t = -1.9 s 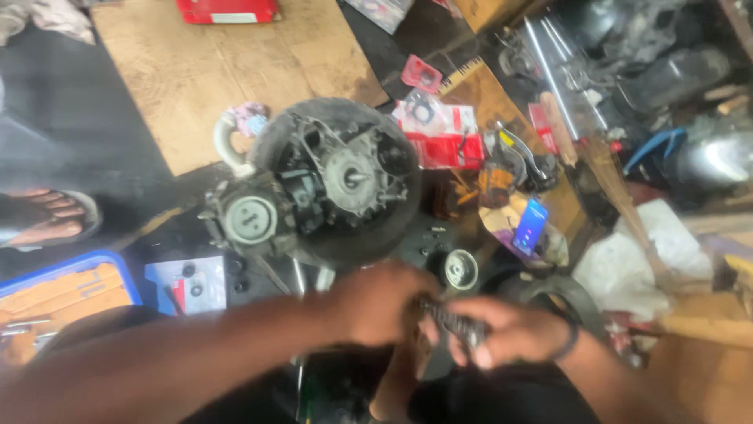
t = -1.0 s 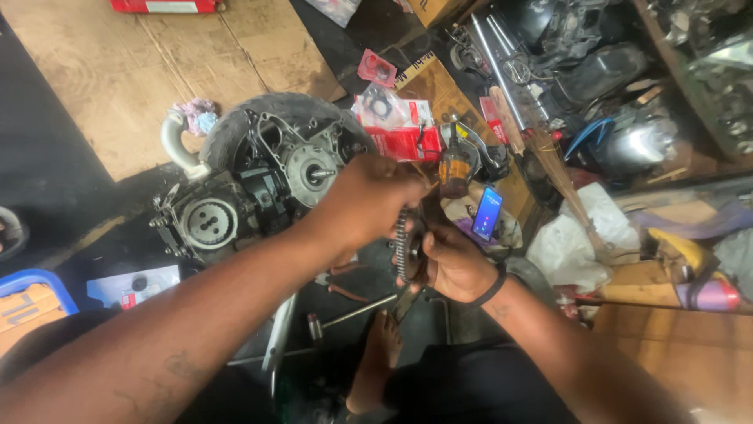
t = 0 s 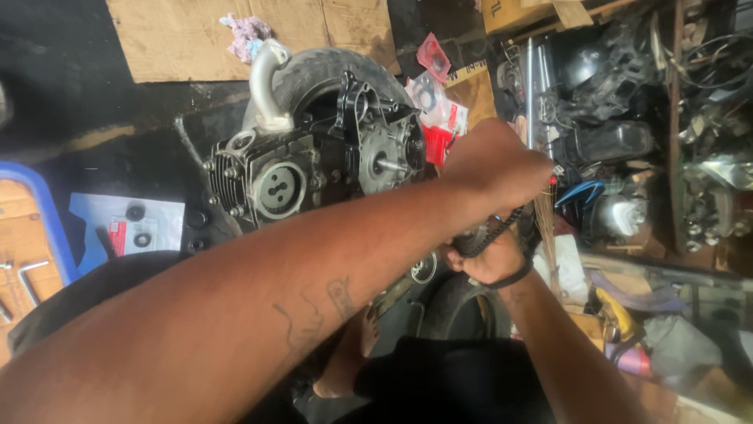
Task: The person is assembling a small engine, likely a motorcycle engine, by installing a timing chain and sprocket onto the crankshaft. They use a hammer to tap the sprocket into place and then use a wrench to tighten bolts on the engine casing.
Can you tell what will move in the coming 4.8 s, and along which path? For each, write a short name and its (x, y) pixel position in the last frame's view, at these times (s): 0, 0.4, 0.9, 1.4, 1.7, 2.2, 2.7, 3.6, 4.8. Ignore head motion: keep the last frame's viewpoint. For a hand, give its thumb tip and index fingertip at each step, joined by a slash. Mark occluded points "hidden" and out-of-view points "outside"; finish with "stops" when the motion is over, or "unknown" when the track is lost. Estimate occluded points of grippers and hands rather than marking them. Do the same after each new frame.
dark roller chain: (500, 224) (527, 251) hidden hidden hidden hidden (471, 198) (484, 210) hidden
round silver flywheel rotor: (424, 267) (424, 267) hidden hidden hidden hidden hidden (450, 279) (424, 286)
left hand: (531, 170)/(519, 190) (539, 214)/(520, 210) (533, 246)/(521, 225) (538, 249)/(518, 229) (542, 253)/(520, 231) (528, 242)/(512, 228) (495, 216)/(474, 221) (496, 225)/(476, 223) (448, 200)/(454, 192)
right hand: (485, 205)/(453, 225) (471, 229)/(448, 221) (448, 271)/(449, 261) (455, 277)/(466, 234) (452, 274)/(459, 237) (467, 279)/(468, 255) (408, 264)/(424, 243) (477, 284)/(449, 259) (449, 289)/(424, 268)

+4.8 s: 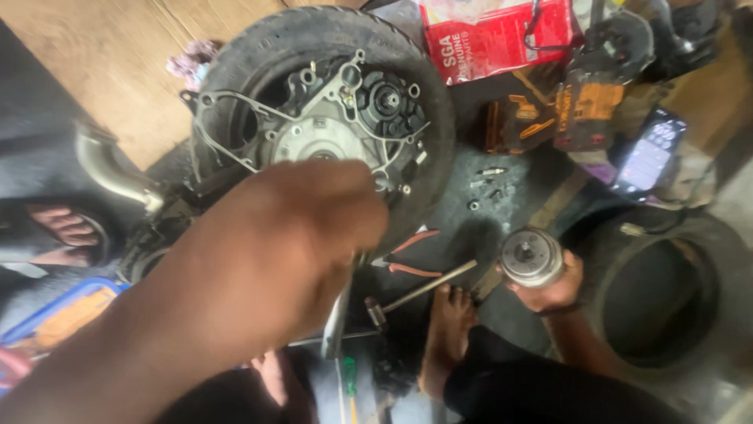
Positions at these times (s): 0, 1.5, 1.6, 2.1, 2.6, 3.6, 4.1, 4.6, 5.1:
large steel sprocket: hidden hidden (354, 258) (314, 293) (508, 173) (372, 141) (381, 149) (378, 148) (370, 153)
dark roller chain: hidden hidden hidden (293, 293) (531, 155) (339, 113) (327, 127) (326, 138) (326, 146)
round silver flywheel rotor: (531, 257) (522, 242) (518, 227) (545, 221) (535, 219) stops
left hand: (358, 248)/(350, 240) (292, 206)/(371, 114) (327, 208)/(380, 121) (251, 327)/(428, 142) (608, 90)/(600, 28) (315, 53)/(347, 58) (333, 55)/(327, 75) (322, 67)/(316, 56) (326, 68)/(316, 48)
right hand: (572, 252)/(525, 231) (526, 243)/(530, 223) (510, 238)/(539, 209) (533, 232)/(566, 193) (457, 215)/(449, 161) (395, 165)/(393, 128) (376, 173)/(373, 132) (382, 168)/(373, 130) (378, 170)/(361, 135)

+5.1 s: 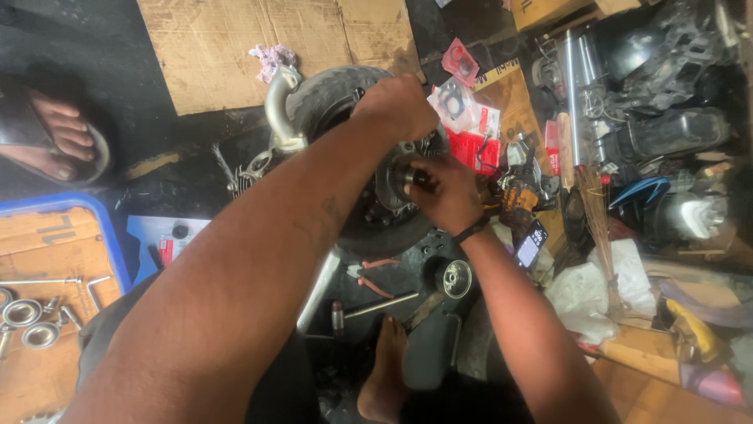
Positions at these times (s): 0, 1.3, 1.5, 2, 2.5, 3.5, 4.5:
metal-handled mallet: (372, 307) (372, 307) (372, 307) (372, 307) (370, 319) (441, 224) (438, 226)
left hand: (421, 113)/(407, 99) (420, 118)/(402, 98) (426, 117)/(405, 99) (406, 115)/(400, 100) (404, 167)/(421, 112) (400, 172)/(414, 118) (403, 173)/(413, 117)
right hand: (409, 190)/(411, 162) (403, 187)/(404, 160) (405, 185)/(402, 162) (413, 221)/(422, 214) (359, 325)/(359, 318) (430, 235)/(453, 210) (433, 238)/(458, 214)

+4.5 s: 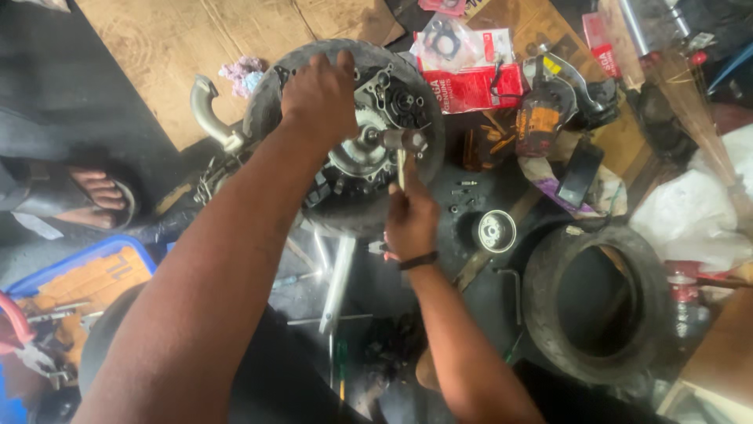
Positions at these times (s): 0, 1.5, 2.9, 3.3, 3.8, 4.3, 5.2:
dark roller chain: hidden hidden (335, 102) (350, 102) (345, 107) (326, 158) (214, 328)
metal-handled mallet: (402, 172) (396, 152) (453, 187) (441, 154) (395, 85) (411, 106) (399, 161)
left hand: (353, 132)/(339, 70) (343, 124)/(333, 82) (326, 87)/(335, 78) (346, 105)/(352, 89) (339, 120)/(347, 94) (332, 149)/(334, 146) (239, 321)/(258, 307)
right hand: (403, 186)/(416, 151) (397, 173)/(397, 134) (454, 176)/(447, 155) (400, 146)/(425, 145) (387, 103)/(398, 93) (414, 124)/(418, 110) (400, 183)/(398, 174)

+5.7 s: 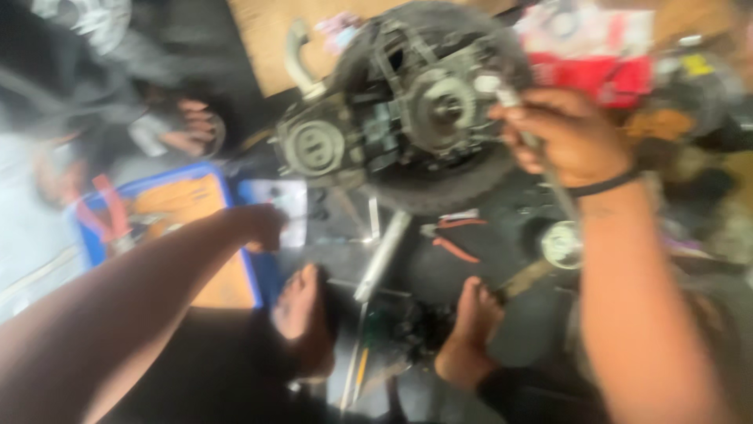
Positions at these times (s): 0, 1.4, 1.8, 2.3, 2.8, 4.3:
metal-handled mallet: (524, 132) (517, 111) (521, 127) (509, 118) (529, 119) (532, 119)
left hand: (274, 246)/(280, 233) (458, 112)/(491, 64) (458, 110)/(490, 62) (454, 112)/(488, 65) (453, 111)/(483, 64) (446, 108)/(473, 64)
right hand: (514, 117)/(499, 117) (506, 134)/(538, 93) (508, 138)/(541, 98) (503, 138)/(531, 101) (510, 141)/(537, 102) (507, 141)/(537, 109)

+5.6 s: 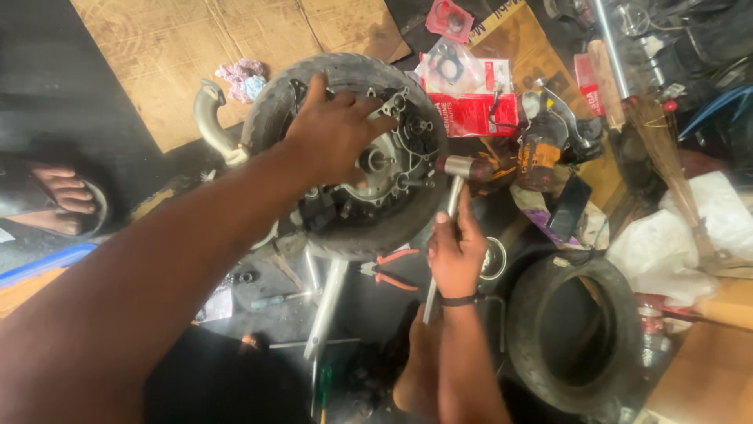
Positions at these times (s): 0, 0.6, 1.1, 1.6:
metal-handled mallet: (451, 212) (489, 222) (442, 288) (379, 302)
left hand: (355, 182)/(386, 122) (347, 167)/(387, 107) (340, 165)/(391, 95) (353, 139)/(390, 91)
right hand: (438, 217)/(461, 183) (476, 227)/(498, 193) (458, 301)/(434, 287) (393, 306)/(375, 300)

